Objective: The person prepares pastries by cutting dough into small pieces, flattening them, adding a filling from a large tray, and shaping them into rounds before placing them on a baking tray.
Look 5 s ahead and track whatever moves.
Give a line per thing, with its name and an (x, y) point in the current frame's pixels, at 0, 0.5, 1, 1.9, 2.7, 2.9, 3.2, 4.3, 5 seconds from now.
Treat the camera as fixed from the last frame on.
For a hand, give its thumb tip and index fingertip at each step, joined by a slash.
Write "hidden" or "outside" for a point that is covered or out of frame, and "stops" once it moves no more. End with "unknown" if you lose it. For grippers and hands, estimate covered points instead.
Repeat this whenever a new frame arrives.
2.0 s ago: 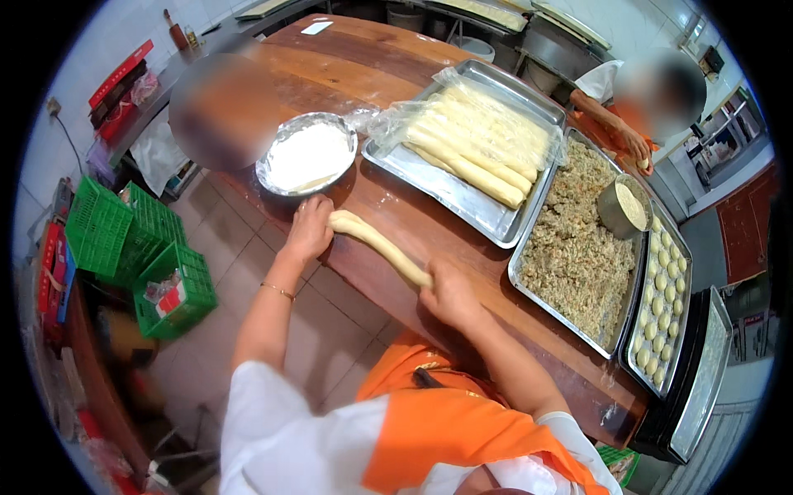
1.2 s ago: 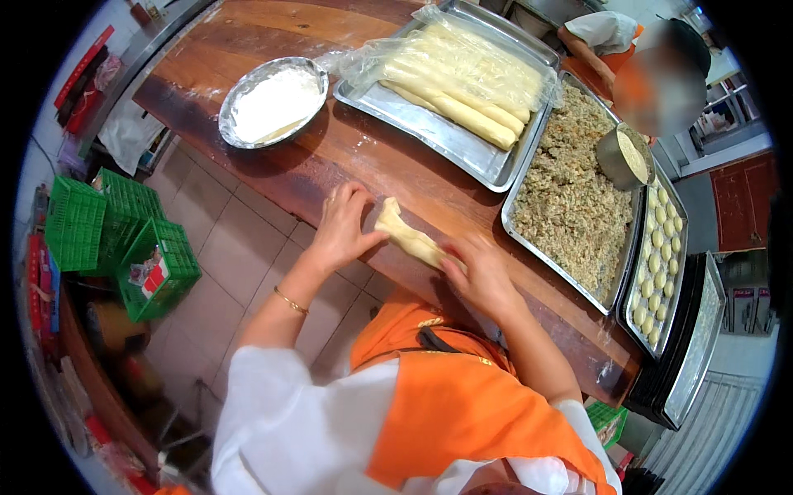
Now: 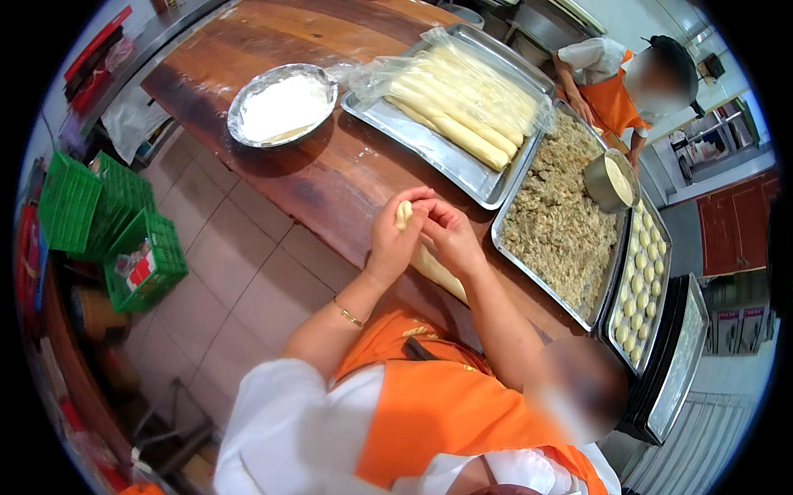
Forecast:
long dough rope: (439, 272) (406, 248) (463, 296) (446, 267) (421, 277) (422, 278) (401, 253) stops
left hand: (420, 209)/(418, 185) (367, 178)/(375, 198) (379, 258)/(389, 228) (447, 249)/(459, 216) (345, 235)/(355, 213) (353, 230)/(352, 219) (303, 162)/(306, 150) (463, 302)/(478, 295) (474, 311)/(473, 298)
right hand: (416, 219)/(413, 206) (403, 266)/(406, 242) (391, 297)/(395, 249) (447, 269)/(463, 235) (481, 330)/(494, 311) (490, 334)/(500, 322) (474, 324)/(485, 312) (469, 303)/(473, 283) (481, 306)/(484, 297)

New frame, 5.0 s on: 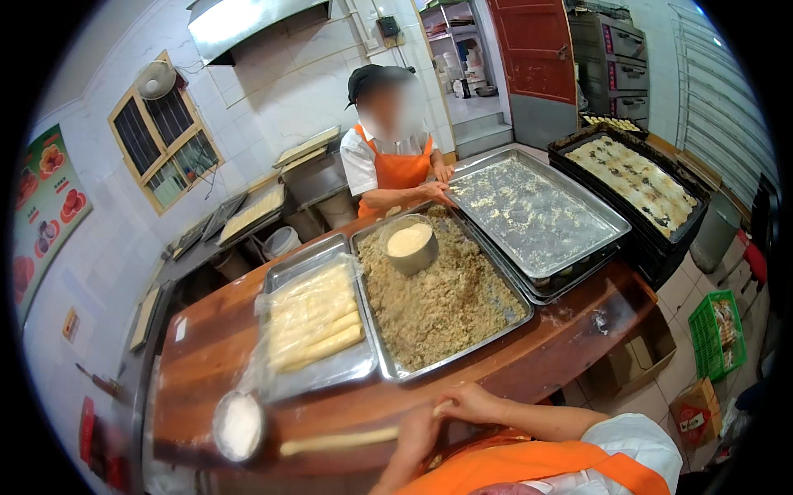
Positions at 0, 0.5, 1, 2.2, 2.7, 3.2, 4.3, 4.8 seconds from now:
round dough pastry piece: hidden hidden hidden (451, 380) (470, 395) (460, 409) hidden (456, 410)
left hand: (446, 416)/(437, 411) (445, 405)/(446, 392) (435, 410)/(430, 404) (431, 417)/(423, 399) (456, 395)/(460, 388) (453, 418)/(461, 409) (420, 413)/(417, 407) (422, 426)/(415, 407)
right hand: (439, 413)/(438, 404) (446, 399)/(442, 395) (438, 413)/(428, 400) (453, 375)/(441, 376) (476, 389)/(466, 391) (479, 386)/(479, 388) (426, 413)/(416, 402) (452, 391)/(447, 383)

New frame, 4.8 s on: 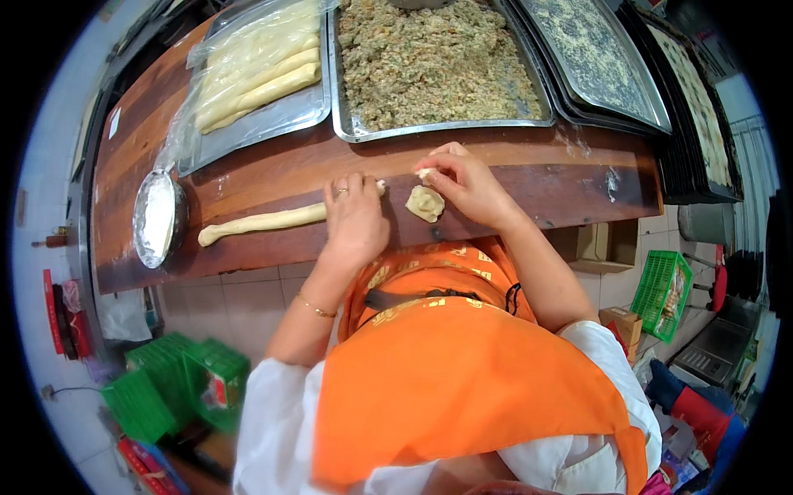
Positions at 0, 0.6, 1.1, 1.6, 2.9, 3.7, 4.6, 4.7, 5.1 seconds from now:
long dough rope: (291, 218) (309, 213) stops
round dough pastry piece: (425, 204) (426, 212) (426, 217) hidden (419, 199) (401, 196) (406, 193) (405, 197) (403, 185)
left hand: (374, 213)/(371, 184) (455, 161)/(466, 137) (469, 194)/(481, 150) (474, 212)/(499, 171) (409, 192)/(414, 186) (390, 176)/(401, 172) (396, 171)/(411, 171) (394, 177)/(409, 175) (393, 171)/(404, 169)
right hand: (427, 175)/(423, 161) (486, 160)/(479, 151) (503, 159)/(499, 143) (503, 202)/(496, 197) (470, 95)/(478, 67) (479, 45)/(478, 59) (505, 43)/(488, 45) (510, 42)/(490, 45) (490, 36)/(477, 49)

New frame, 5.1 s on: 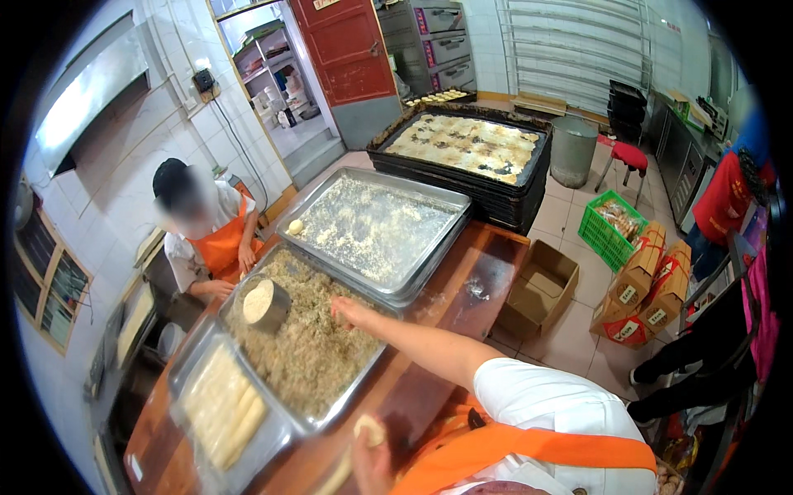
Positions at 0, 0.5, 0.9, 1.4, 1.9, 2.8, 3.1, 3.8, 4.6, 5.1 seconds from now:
round dough pastry piece: (369, 431) (365, 425) (345, 405) (334, 357) (332, 355) (336, 362) (341, 367) (334, 368) (336, 384) (342, 379)
portion of minced filling: hidden hidden hidden (332, 355) (334, 357) (338, 360) (341, 367) (336, 368) (336, 384) (339, 386)
left hand: (357, 427)/(363, 420) (353, 419)/(359, 411) (327, 399)/(337, 390) (321, 351)/(327, 344) (330, 354)/(334, 346) (315, 353)/(324, 347) (311, 366)/(322, 359) (311, 367)/(318, 361) (320, 378)/(325, 371) (317, 376)/(326, 364)
right hand: (328, 299)/(331, 313) (333, 295)/(340, 314) (331, 330)/(320, 317) (338, 354)/(315, 343) (343, 361)/(332, 352) (337, 356)/(329, 348) (347, 345)/(331, 322) (334, 342)/(335, 333) (338, 351)/(324, 327) (341, 382)/(320, 366)

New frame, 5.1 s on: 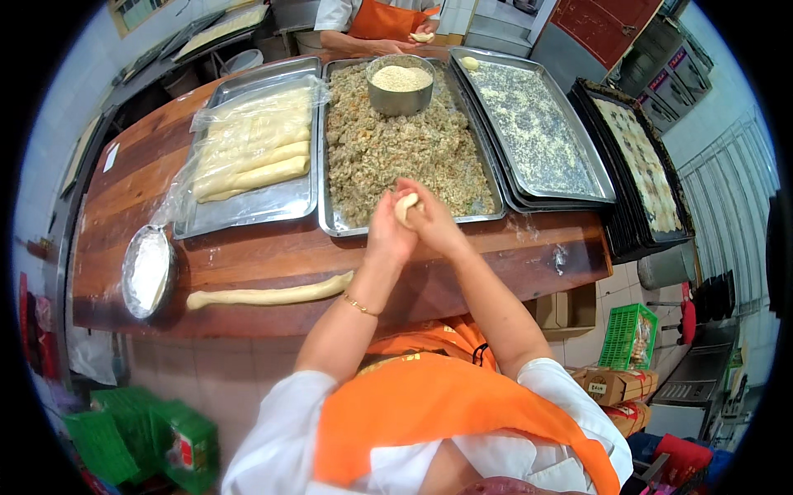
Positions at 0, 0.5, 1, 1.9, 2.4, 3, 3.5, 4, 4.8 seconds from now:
round dough pastry piece: (406, 210) (405, 220) (428, 212) (436, 226) (443, 229) (440, 230) (440, 232) (444, 231) (423, 225)
left hand: (386, 186)/(403, 185) (386, 194)/(408, 196) (406, 204)/(432, 196) (410, 208)/(437, 211) (428, 211)/(449, 218) (421, 209)/(451, 226) (429, 224)/(444, 227) (447, 233)/(445, 215) (406, 209)/(421, 206)
right hand: (405, 212)/(400, 181) (404, 249)/(399, 191) (407, 218)/(406, 177) (413, 217)/(399, 217) (437, 211)/(412, 213) (458, 198)/(412, 201) (457, 198)/(408, 212) (467, 198)/(418, 219) (436, 212)/(443, 211)

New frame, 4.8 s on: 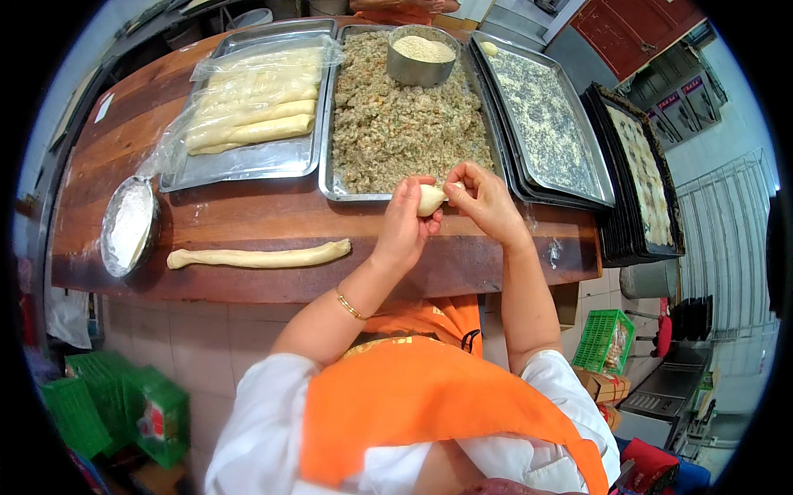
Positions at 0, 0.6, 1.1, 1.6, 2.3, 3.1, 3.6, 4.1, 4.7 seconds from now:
round dough pastry piece: (429, 199) (416, 199) (421, 214) (397, 259) (399, 257) (402, 256) (432, 229) (541, 161) (545, 172)
small dough scrap: (456, 188) (447, 197) (438, 219) (435, 252) stops
left hand: (414, 180)/(429, 180) (405, 181)/(425, 191) (428, 212)/(437, 206) (398, 264)/(399, 233) (426, 240)/(429, 210) (410, 269)/(413, 231) (399, 196)/(426, 205) (362, 209)/(387, 215) (309, 263)/(309, 229)
right hand: (445, 187)/(451, 187) (439, 198)/(440, 192) (439, 223)/(432, 214) (442, 249)/(433, 232) (469, 248)/(469, 235) (459, 256)/(455, 250) (415, 246)/(422, 207) (528, 167)/(535, 152) (466, 191)/(462, 186)

